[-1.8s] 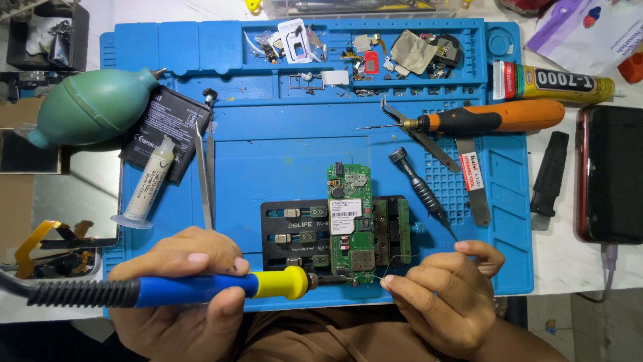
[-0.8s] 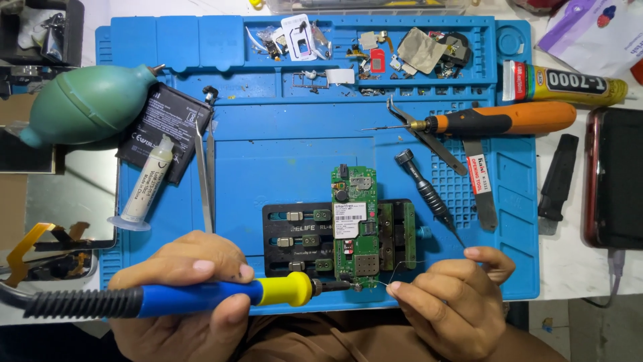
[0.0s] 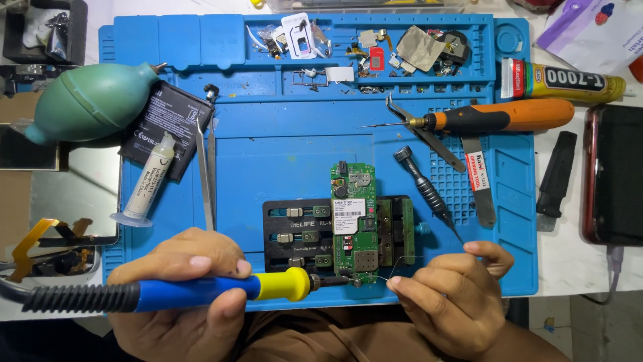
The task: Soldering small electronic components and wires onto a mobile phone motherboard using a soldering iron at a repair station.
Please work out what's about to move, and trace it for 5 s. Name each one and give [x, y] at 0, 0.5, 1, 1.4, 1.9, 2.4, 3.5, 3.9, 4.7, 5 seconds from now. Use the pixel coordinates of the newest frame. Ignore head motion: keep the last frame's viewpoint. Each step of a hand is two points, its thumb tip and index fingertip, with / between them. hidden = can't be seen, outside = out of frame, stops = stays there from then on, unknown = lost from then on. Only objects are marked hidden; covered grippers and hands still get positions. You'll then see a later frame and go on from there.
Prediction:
left hand: [236, 285]/[193, 262] [235, 288]/[194, 263] [238, 289]/[194, 264] [241, 290]/[196, 265] [241, 289]/[198, 263] [234, 293]/[194, 265] [243, 291]/[205, 265] [251, 288]/[206, 262] [255, 289]/[211, 262] [244, 293]/[200, 266]

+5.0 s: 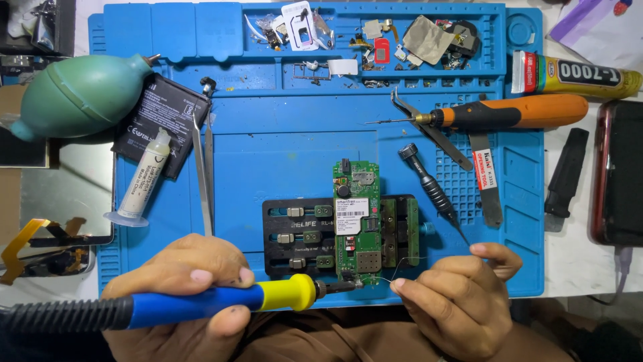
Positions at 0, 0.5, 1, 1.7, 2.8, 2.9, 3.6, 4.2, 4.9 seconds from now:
blue and yellow soldering iron: [195, 304] [197, 300] [194, 304] [190, 308] [185, 313] [184, 310] [185, 313] [187, 315] [189, 325]
thin solder wire: [395, 275] [394, 274] [394, 275] [396, 276] [394, 275] [394, 275] [396, 279] [395, 283] [401, 290]
left hand: [242, 304]/[196, 276] [240, 300]/[201, 271] [240, 301]/[192, 274] [233, 306]/[188, 280] [228, 309]/[182, 283] [225, 306]/[183, 282] [222, 307]/[185, 279] [224, 310]/[187, 281] [224, 320]/[190, 292]
right hand: [402, 278]/[395, 286] [404, 277]/[394, 284] [402, 280]/[396, 286] [405, 280]/[395, 287] [403, 282]/[397, 287] [402, 283]/[398, 288] [405, 289]/[397, 293] [405, 290]/[395, 296] [409, 304]/[401, 307]

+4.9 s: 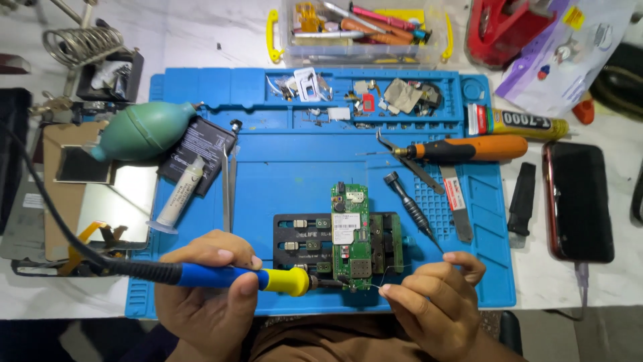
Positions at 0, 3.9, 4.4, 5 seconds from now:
blue and yellow soldering iron: [224, 278] [205, 310] [208, 309] [191, 313]
left hand: [249, 274]/[225, 257] [220, 305]/[204, 283] [223, 306]/[208, 282] [203, 309]/[187, 283]
right hand: [389, 289]/[384, 294] [416, 282]/[395, 273] unknown

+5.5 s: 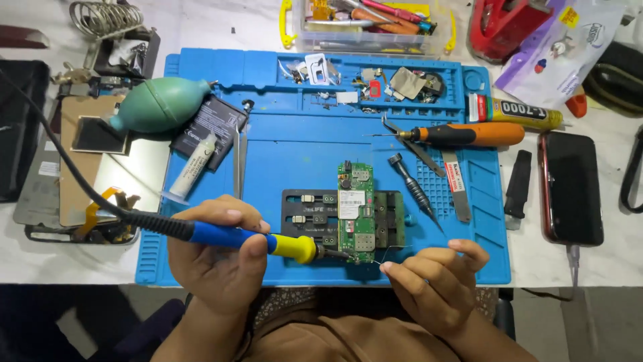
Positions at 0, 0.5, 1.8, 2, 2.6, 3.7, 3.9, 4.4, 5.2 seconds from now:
blue and yellow soldering iron: [234, 238] [246, 231] [246, 227] [241, 230] [245, 228] [246, 229] [245, 229] [244, 233] [241, 236]
left hand: [258, 239]/[231, 219] [272, 229]/[251, 211] [271, 227]/[250, 210] [266, 227]/[240, 214] [269, 226]/[246, 211] [269, 228]/[245, 212] [268, 227]/[245, 212] [265, 229]/[246, 213] [263, 233]/[243, 217]

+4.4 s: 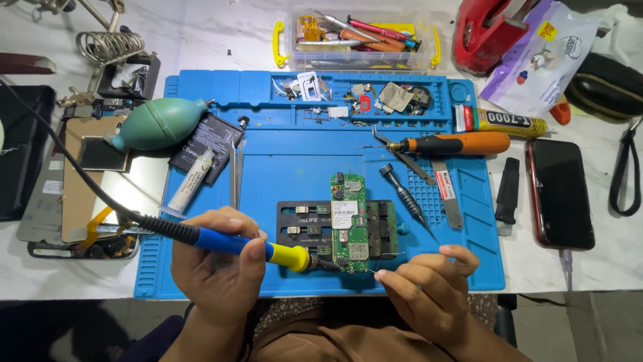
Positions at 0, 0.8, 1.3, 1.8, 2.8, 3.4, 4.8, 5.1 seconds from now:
left hand: [257, 242]/[239, 227] [255, 246]/[236, 231] [252, 248]/[233, 233] [250, 250]/[227, 233] [252, 249]/[228, 234] [259, 245]/[236, 230] [267, 240]/[245, 226] [261, 241]/[234, 225]

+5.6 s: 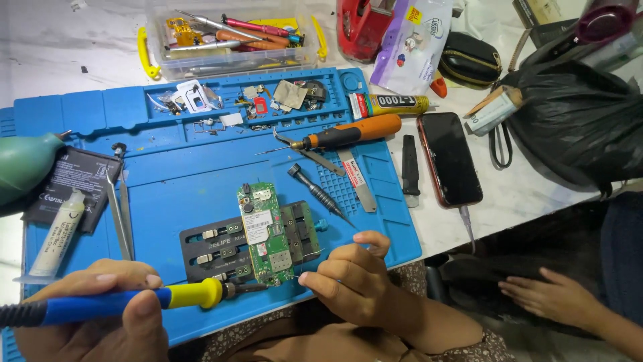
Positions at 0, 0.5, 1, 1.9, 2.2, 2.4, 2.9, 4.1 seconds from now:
blue and yellow soldering iron: [113, 305] [108, 311] [91, 321] [108, 307] [102, 311] [103, 310] [102, 310] [99, 320]
left hand: [143, 283]/[102, 275] [137, 286]/[98, 277] [122, 303]/[89, 293] [140, 293]/[104, 285] [133, 298]/[100, 286] [135, 299]/[102, 287] [137, 297]/[100, 289] [132, 303]/[95, 297]

